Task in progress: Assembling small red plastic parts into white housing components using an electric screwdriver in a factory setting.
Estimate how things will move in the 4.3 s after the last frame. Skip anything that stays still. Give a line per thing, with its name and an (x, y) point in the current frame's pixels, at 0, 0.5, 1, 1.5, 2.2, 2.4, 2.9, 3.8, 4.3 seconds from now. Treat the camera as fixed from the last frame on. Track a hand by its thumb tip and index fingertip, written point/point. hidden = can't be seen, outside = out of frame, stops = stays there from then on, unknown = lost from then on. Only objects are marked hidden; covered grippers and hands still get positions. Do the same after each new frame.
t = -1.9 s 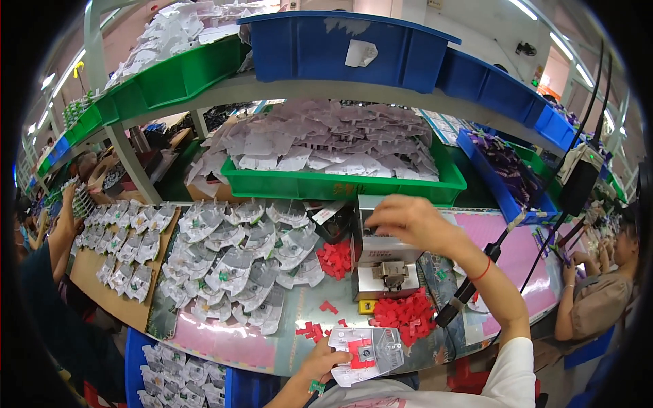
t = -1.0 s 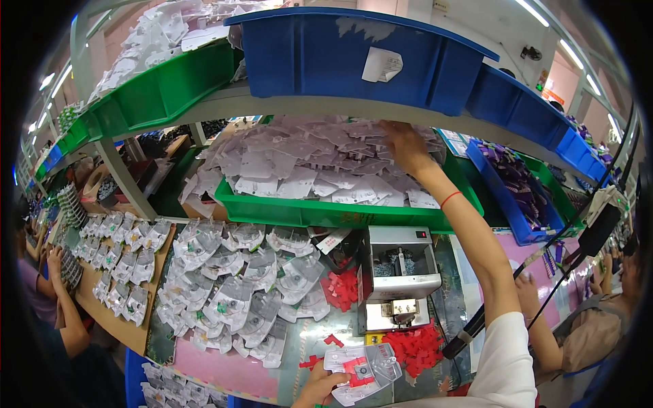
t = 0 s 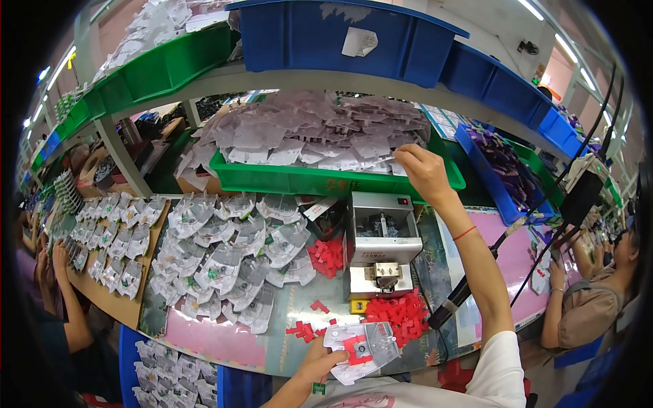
white and clear housing with red inserts: (361, 350) (348, 335) (356, 332) (358, 336) (373, 329) (374, 331) (372, 332) (363, 338) (358, 333)
white plastic cover plate: hidden (395, 241) (392, 328) (388, 328) (399, 318) (402, 323) (399, 322) (386, 330) (377, 326)
left hand: (348, 354)/(348, 336) (336, 341)/(337, 324) (346, 336)/(350, 318) (354, 340)/(357, 319) (367, 333)/(370, 312) (370, 335)/(375, 314) (371, 334)/(376, 318) (363, 344)/(363, 319) (366, 340)/(361, 314)
right hand: (403, 165)/(398, 159) (426, 233)/(423, 227) (382, 307)/(371, 293) (374, 307)/(359, 297) (416, 313)/(407, 305) (420, 316)/(412, 309) (417, 320)/(410, 312) (390, 360)/(375, 310) (379, 352)/(371, 308)

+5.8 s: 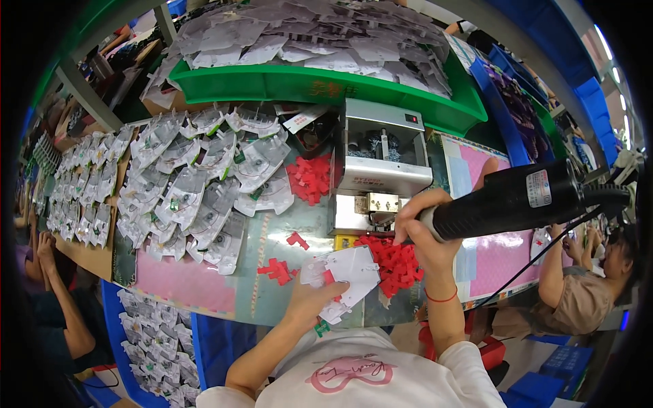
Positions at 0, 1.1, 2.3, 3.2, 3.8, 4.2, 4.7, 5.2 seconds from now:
white and clear housing with red inserts: (332, 279) (332, 278) (349, 282) (353, 279) (337, 271) (342, 272) (344, 272) (351, 288)
white plastic cover plate: (355, 271) (355, 269) (373, 280) (374, 275) (361, 263) (365, 265) (369, 265) (383, 283)
black electric screwdriver: (500, 204) (482, 255) (477, 203) (487, 242) (478, 214) (471, 271) (477, 308) (501, 242)
left hand: (348, 287)/(338, 264) (352, 282)/(348, 262) (366, 291)/(365, 266) (371, 288)/(363, 267) (355, 275)/(352, 257) (361, 277)/(356, 255) (365, 282)/(357, 257) (370, 300)/(371, 265)
right hand: (406, 222)/(410, 208) (387, 288)/(397, 263) (397, 250)/(401, 245) (390, 269)/(402, 260) (394, 245)/(400, 245) (388, 309)/(437, 245) (385, 323)/(410, 306) (448, 271)/(481, 230)

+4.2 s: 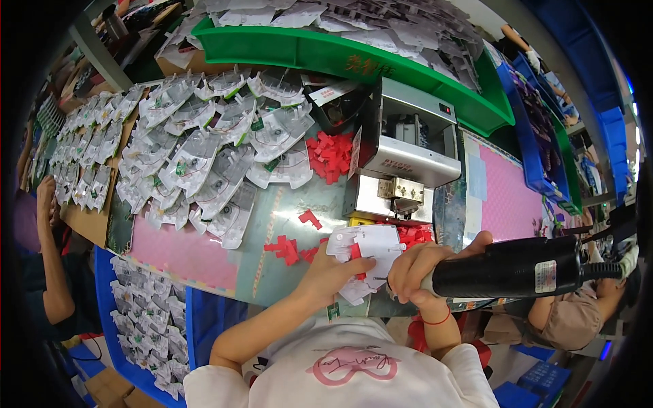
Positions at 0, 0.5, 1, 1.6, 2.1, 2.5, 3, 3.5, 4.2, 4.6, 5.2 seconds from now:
white and clear housing with red inserts: (354, 257) (356, 258) (360, 274) (389, 274) (477, 208) (486, 206) stops
white plastic cover plate: (380, 252) (383, 252) (393, 272) (419, 274) (483, 214) (493, 204) stops
black electric screwdriver: (505, 270) (503, 309) (515, 246) (502, 251) (491, 265) (488, 241) (489, 238) (495, 239) stops
white and clear housing with circuit board: (190, 162) (190, 162) (190, 162) (190, 162) (190, 162) (190, 162) (185, 161) (189, 163) (352, 232) (351, 244) (346, 233)
left hand: (373, 265)/(369, 240) (377, 270)/(370, 243) (381, 289)/(384, 252) (402, 287)/(405, 254) (475, 221)/(475, 202) (429, 244)/(440, 226) (198, 195)/(196, 187) (188, 207)/(185, 201) (313, 280)/(314, 273) (342, 287)/(340, 248) (355, 279)/(357, 252)
right hand: (406, 302)/(470, 240) (401, 316)/(432, 301) (463, 268)/(496, 231) (448, 262)/(458, 255) (455, 268)/(480, 252) (465, 251)/(477, 238) (475, 258)/(510, 251) (447, 256)/(469, 241) (386, 232)/(391, 189) (386, 233)/(379, 192) (370, 287)/(367, 265)

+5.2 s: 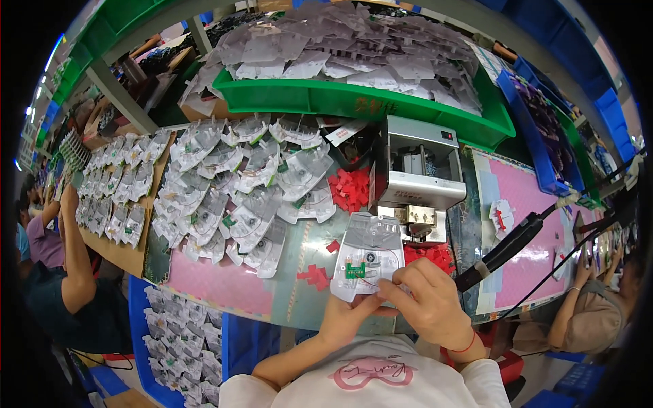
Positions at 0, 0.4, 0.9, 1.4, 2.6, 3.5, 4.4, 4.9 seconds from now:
white and clear housing with circuit board: (368, 258) (366, 263) (368, 266) (315, 250) (336, 267) (338, 269) (338, 275) (317, 287)
small red plastic part: hidden hidden hidden hidden (383, 283) (361, 277) (348, 279) (329, 295)
left hand: (379, 298)/(379, 274) (375, 301)/(377, 288) (378, 300)/(373, 282) (321, 281)/(330, 262) (351, 293)/(346, 291) (355, 294)/(351, 292) (353, 305)/(346, 290) (316, 305)/(293, 281)
right hand: (392, 304)/(387, 284) (394, 311)/(390, 298) (388, 326)/(378, 322) (449, 281)/(449, 273) (398, 296)/(393, 288) (380, 293)/(372, 287) (369, 306)/(360, 289) (352, 311)/(343, 303)

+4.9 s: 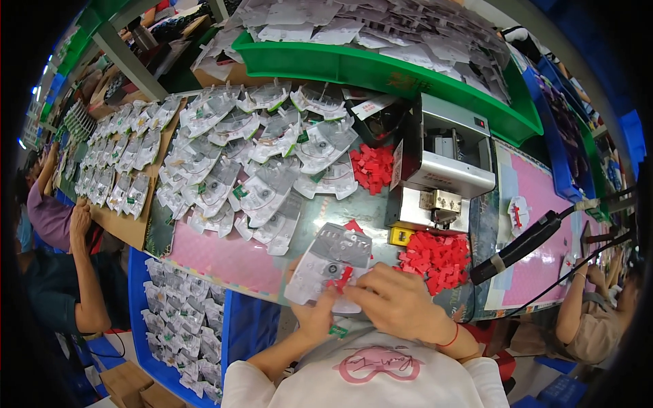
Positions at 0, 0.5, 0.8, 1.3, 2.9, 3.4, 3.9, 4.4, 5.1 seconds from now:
white and clear housing with circuit board: (331, 268) (323, 304) (337, 311) (370, 305) (385, 284) (386, 265) (388, 254) (398, 265) (417, 267)
small red plastic part: (343, 278) (322, 317) (333, 322) (361, 317) (378, 296) (380, 278) (394, 267) (405, 277) (419, 282)
small red plastic part: (352, 225) (352, 225) (349, 227) (359, 297) (381, 277) (382, 254) (392, 243) (404, 254) (414, 254)
white plastic cover plate: hidden hidden hidden hidden hidden (477, 102) (424, 243) (434, 257) (451, 261)
left hand: (328, 288)/(305, 261) (307, 314)/(301, 288) (321, 318)/(324, 293) (353, 309)/(369, 281) (366, 288)/(375, 264) (369, 270)/(374, 249) (383, 257)/(390, 239) (395, 268)/(403, 246) (412, 272)/(424, 246)
right hand: (368, 297)/(359, 288) (374, 252)/(375, 243) (363, 235)/(356, 221) (381, 290)/(376, 283) (468, 69)/(462, 56) (504, 119)/(504, 117) (452, 250)/(445, 222) (457, 254)/(454, 237) (470, 264)/(467, 254)

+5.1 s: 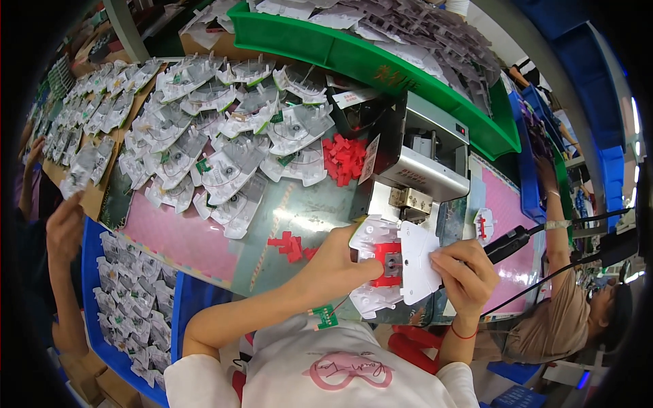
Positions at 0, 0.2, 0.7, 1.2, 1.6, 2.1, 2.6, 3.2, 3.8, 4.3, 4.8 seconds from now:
black electric screwdriver: (503, 246) (503, 246) (503, 246) (503, 246) (503, 246) (503, 246) (492, 246) (522, 221) (531, 245) (536, 267) (537, 237)
white and clear housing with circuit board: (384, 265) (382, 266) (371, 270) (361, 269) (354, 265) (342, 268) (338, 272) (335, 261) (343, 261) (349, 266) (349, 271)
small red plastic part: (385, 280) (383, 281) (374, 284) (364, 282) hidden hidden hidden hidden hidden hidden hidden
small red plastic part: (386, 250) (385, 251) (376, 255) (364, 259) (354, 260) (343, 260) (341, 269) (336, 256) (346, 255) (352, 261) (350, 265)
white plastic cover plate: (419, 262) (415, 262) (404, 268) (393, 265) (382, 264) (372, 270) (368, 274) (361, 258) (371, 257) (378, 269) (375, 271)
left hand: (379, 269)/(393, 244) (379, 269)/(393, 243) (371, 273)/(383, 249) (362, 274)/(369, 240) (368, 279)/(368, 250) (365, 280)/(357, 252) (359, 286)/(355, 261) (355, 270)/(351, 247) (364, 269)/(362, 250) (370, 279)/(368, 258) (368, 283)/(364, 256)
right hand: (438, 267)/(438, 256) (436, 267)/(436, 256) (415, 282)/(413, 252) (385, 301)/(391, 240) (376, 299)/(383, 247) (474, 284)/(485, 269) (453, 257)/(452, 249) (425, 215)/(433, 205) (432, 264)/(434, 250) (428, 305)/(440, 291) (436, 230)/(440, 224)

